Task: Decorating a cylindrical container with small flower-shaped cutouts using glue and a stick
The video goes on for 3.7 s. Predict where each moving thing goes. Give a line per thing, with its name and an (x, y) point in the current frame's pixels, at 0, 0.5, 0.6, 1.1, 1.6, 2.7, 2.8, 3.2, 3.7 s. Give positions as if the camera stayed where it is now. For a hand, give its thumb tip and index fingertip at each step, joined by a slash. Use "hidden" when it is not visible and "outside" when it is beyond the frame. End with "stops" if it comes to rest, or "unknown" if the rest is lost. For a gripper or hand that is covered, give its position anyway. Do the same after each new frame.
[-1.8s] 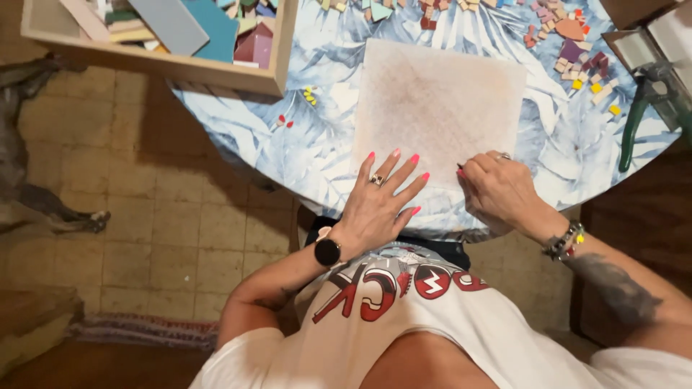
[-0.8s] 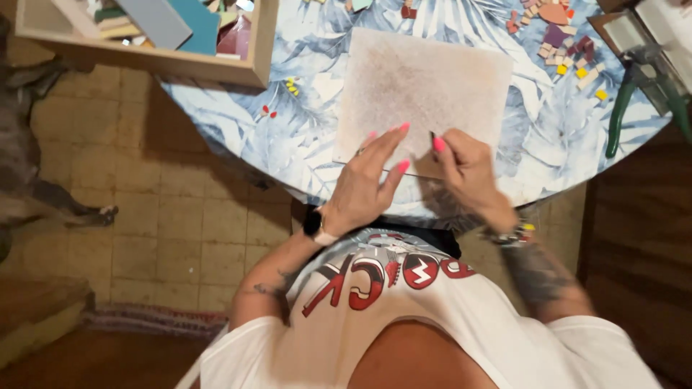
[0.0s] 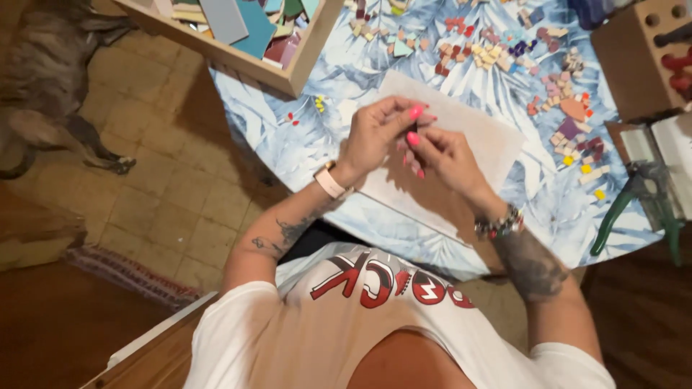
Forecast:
thin dark brown tile strip: (413, 128) (388, 44) (388, 46) (386, 52) (384, 59) (386, 57) (387, 55) (399, 72) (402, 76)
left hand: (422, 108)/(428, 106) (372, 18)/(396, 20) (365, 16)/(395, 21) (361, 23)/(392, 25) (352, 22)/(391, 28) (382, 38)/(395, 24) (380, 35)/(396, 20) (361, 26)/(378, 37) (361, 36)/(368, 91)
right hand: (407, 132)/(405, 152) (383, 57)/(383, 68) (381, 57)/(380, 69) (378, 69)/(376, 70) (377, 86)/(373, 69) (380, 65)/(381, 63) (382, 63)/(384, 62) (397, 47)/(393, 46) (397, 46)/(394, 51)

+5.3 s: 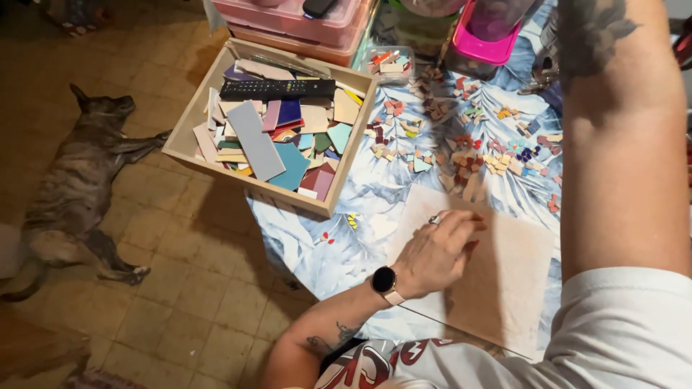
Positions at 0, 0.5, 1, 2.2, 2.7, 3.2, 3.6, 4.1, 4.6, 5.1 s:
cylindrical container with mosaic flowers: hidden hidden (485, 230) (451, 250) (445, 249) (436, 237) (437, 226) (433, 230) (434, 230) (426, 222)
white glue bottle with brown nozzle: outside outside outside outside outside outside (611, 272) (592, 282) (596, 239) (599, 214)
left hand: (468, 245)/(478, 230) (471, 249)/(483, 224) (417, 222)/(477, 193) (428, 235)/(448, 233) (422, 239)/(443, 230) (412, 233)/(434, 217) (410, 226)/(423, 210) (405, 233)/(425, 211) (410, 229)/(428, 209) (401, 229)/(419, 214)

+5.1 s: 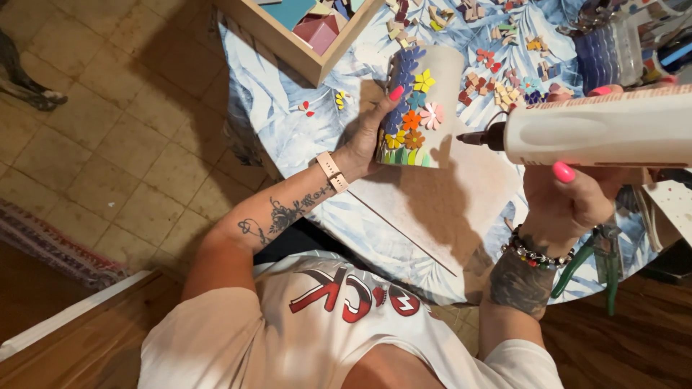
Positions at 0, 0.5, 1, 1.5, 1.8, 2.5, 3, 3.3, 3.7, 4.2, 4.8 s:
white glue bottle with brown nozzle: (605, 130) (588, 139) (583, 148) (581, 153) (580, 155) (576, 155) (575, 160) (576, 164) (578, 163) (559, 95) (649, 290)
left hand: (393, 102)/(412, 101) (391, 100)/(412, 98) (394, 99)/(414, 97) (393, 100)/(415, 97) (391, 100)/(413, 97) (394, 100)/(416, 97) (390, 99)/(411, 94) (389, 99)/(407, 97) (393, 95)/(412, 89) (402, 97)/(427, 95) (397, 92)/(421, 86)
right hand: (563, 165)/(646, 102) (513, 163)/(625, 119) (542, 169)/(550, 103) (564, 177)/(580, 115) (572, 179)/(570, 116) (546, 181)/(577, 117) (530, 186)/(574, 116) (580, 193)/(577, 124) (502, 185)/(575, 129) (602, 110)/(544, 84) (632, 323)/(668, 293)

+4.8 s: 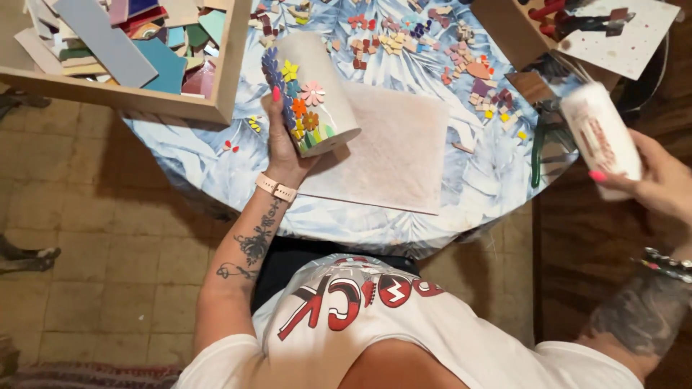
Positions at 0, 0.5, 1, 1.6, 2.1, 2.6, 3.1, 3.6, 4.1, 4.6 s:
thin dark brown tile strip: (463, 148) (463, 148) (425, 138) (364, 122) (343, 129) stops
cylindrical container with mosaic flowers: (310, 94) (309, 96) (311, 95) (299, 90) (292, 84) (296, 86) stops
white glue bottle with brown nozzle: (601, 138) (573, 86) (574, 98) stops
left hand: (277, 99)/(302, 82) (269, 101)/(297, 80) (277, 99)/(304, 83) (267, 93)/(294, 80) (261, 73)/(293, 78) (266, 77)/(291, 88) (270, 84)/(291, 100) (268, 77)/(291, 91) stops
right hand: (594, 174)/(612, 132) (583, 121)/(603, 93) (461, 139)/(465, 138) (359, 133)/(344, 96) (333, 134)/(321, 94) (329, 131)/(314, 92) (335, 133)/(335, 112) (330, 128)/(325, 108) stops

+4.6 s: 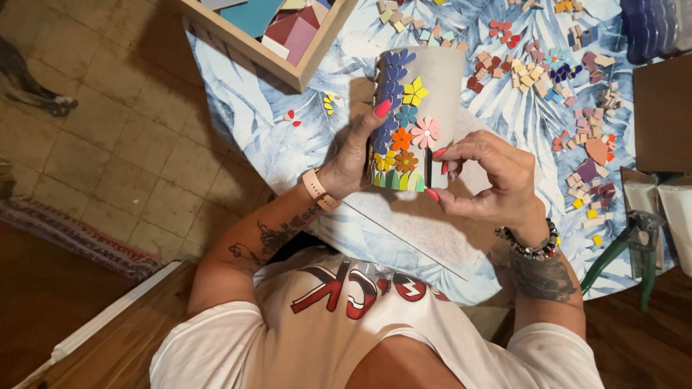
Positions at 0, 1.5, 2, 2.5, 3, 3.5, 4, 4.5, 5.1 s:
thin dark brown tile strip: (428, 169) (426, 169) (424, 175) (428, 186) stops
cylindrical container with mosaic flowers: (415, 120) (415, 119) (415, 123) (422, 132) stops
left hand: (389, 99)/(406, 112) (387, 100)/(413, 113) (386, 107)/(399, 120) (386, 119)/(411, 115) stops
right hand: (428, 184)/(442, 159) (431, 183)/(439, 157) (453, 193)/(449, 182) (443, 185)/(442, 173) (443, 184)/(444, 177) (432, 198)/(442, 176) (427, 207)/(441, 179) (430, 202)/(444, 178) (429, 202)/(443, 177)

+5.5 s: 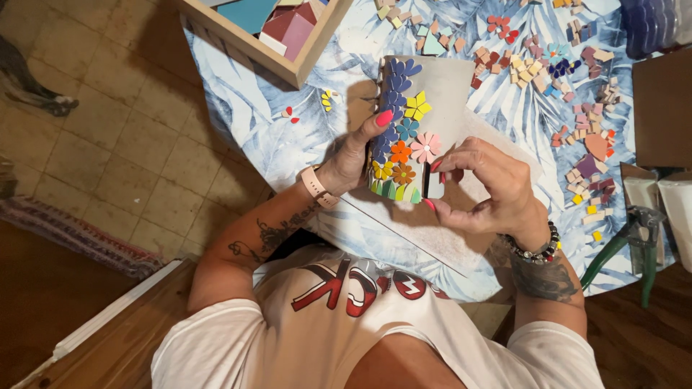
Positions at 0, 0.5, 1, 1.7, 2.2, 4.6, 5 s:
thin dark brown tile strip: (426, 180) (423, 184) (417, 176) (414, 180) (416, 177) (415, 163) (411, 163)
cylindrical container with mosaic flowers: (421, 129) (420, 131) (407, 125) (405, 115) (409, 116) (413, 113) (407, 115)
left hand: (384, 116)/(411, 115) (384, 117)/(409, 114) (372, 120)/(397, 89) (367, 108)/(383, 79) (364, 110)/(382, 78) (372, 109)/(400, 85) (369, 110)/(404, 82)
right hand: (428, 195)/(440, 170) (476, 187)/(483, 160) (598, 253)/(539, 198) (436, 255)/(420, 179) (430, 234)/(416, 173) outside outside

